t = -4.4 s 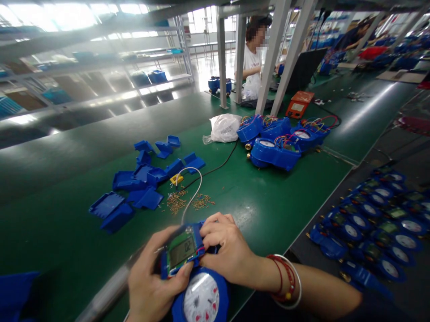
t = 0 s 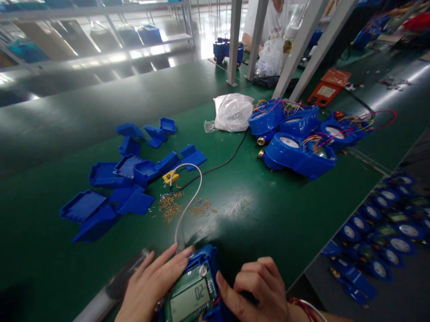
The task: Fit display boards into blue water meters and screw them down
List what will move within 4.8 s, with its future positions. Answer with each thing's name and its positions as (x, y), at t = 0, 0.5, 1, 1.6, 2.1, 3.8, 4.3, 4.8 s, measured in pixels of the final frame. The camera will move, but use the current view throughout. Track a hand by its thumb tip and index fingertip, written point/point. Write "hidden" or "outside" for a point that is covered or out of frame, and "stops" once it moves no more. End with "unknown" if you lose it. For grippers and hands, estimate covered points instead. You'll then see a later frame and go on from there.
blue water meter with display board: (195, 300) (189, 310) outside outside outside outside (146, 303) (163, 310)
left hand: (193, 310)/(187, 261) (200, 319)/(188, 261) outside/(163, 264) outside/(167, 266) outside/(160, 264) outside/(169, 305) unknown
right hand: (228, 308)/(216, 276) outside/(192, 254) outside/(187, 267) outside/(173, 272) outside/(174, 275) outside/(178, 274) outside outside/(190, 316)

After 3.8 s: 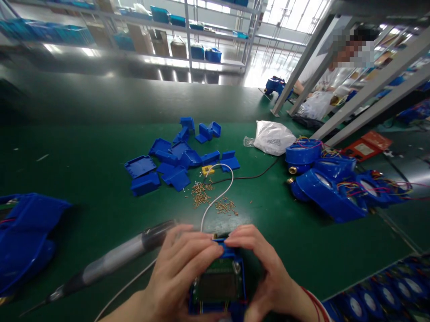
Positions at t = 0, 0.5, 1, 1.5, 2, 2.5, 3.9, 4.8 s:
blue water meter with display board: (216, 291) (211, 248) (214, 262) (220, 282) (220, 285) (217, 297) (220, 302) (229, 279)
right hand: outside/(229, 241) (239, 275)/(186, 272) (236, 319)/(226, 280) (233, 294)/(242, 282) (226, 314)/(239, 251) (224, 281)/(215, 238) outside/(247, 269) (247, 302)/(249, 240)

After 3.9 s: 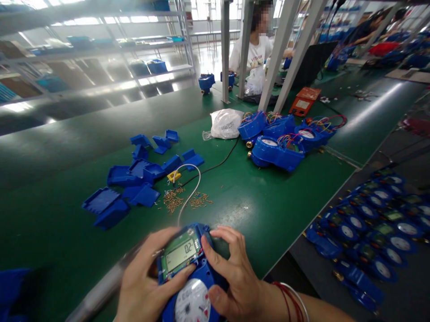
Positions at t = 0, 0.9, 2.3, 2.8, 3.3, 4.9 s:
blue water meter with display board: (188, 277) (191, 256) (176, 260) (180, 266) (186, 277) (182, 260)
grey and black electric screwdriver: (107, 284) (107, 284) (107, 284) (106, 286) hidden (27, 260)
left hand: (187, 261)/(177, 232) (193, 262)/(186, 223) (144, 278)/(152, 239) (116, 278)/(114, 253) unknown
right hand: (206, 299)/(203, 240) (206, 265)/(203, 217) (192, 270)/(174, 234) (192, 269)/(179, 235) (191, 279)/(181, 238) (198, 283)/(176, 219)

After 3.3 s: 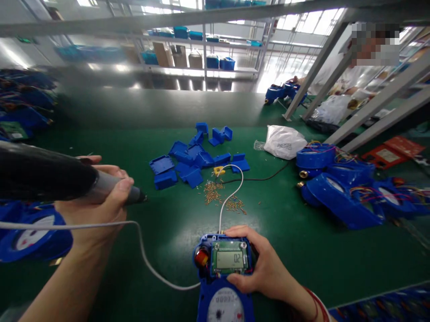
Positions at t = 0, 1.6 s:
blue water meter with display board: (225, 277) (224, 259)
right hand: (229, 282)/(227, 238) (234, 291)/(225, 217)

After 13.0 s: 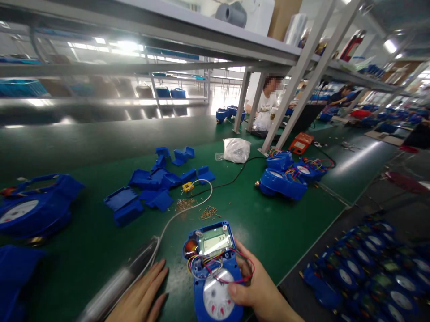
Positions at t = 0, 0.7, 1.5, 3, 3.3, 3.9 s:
blue water meter with display board: (215, 273) (200, 286) (200, 283) (199, 298) stops
left hand: (162, 298)/(167, 270) (185, 281)/(188, 242) (158, 269)/(171, 241) (177, 258)/(179, 301) (182, 258)/(176, 296) (185, 261)/(182, 294)
right hand: (234, 294)/(229, 235) (237, 276)/(225, 238) (214, 280)/(210, 236) (197, 255)/(194, 255) (195, 252)/(193, 251) (195, 252)/(192, 248)

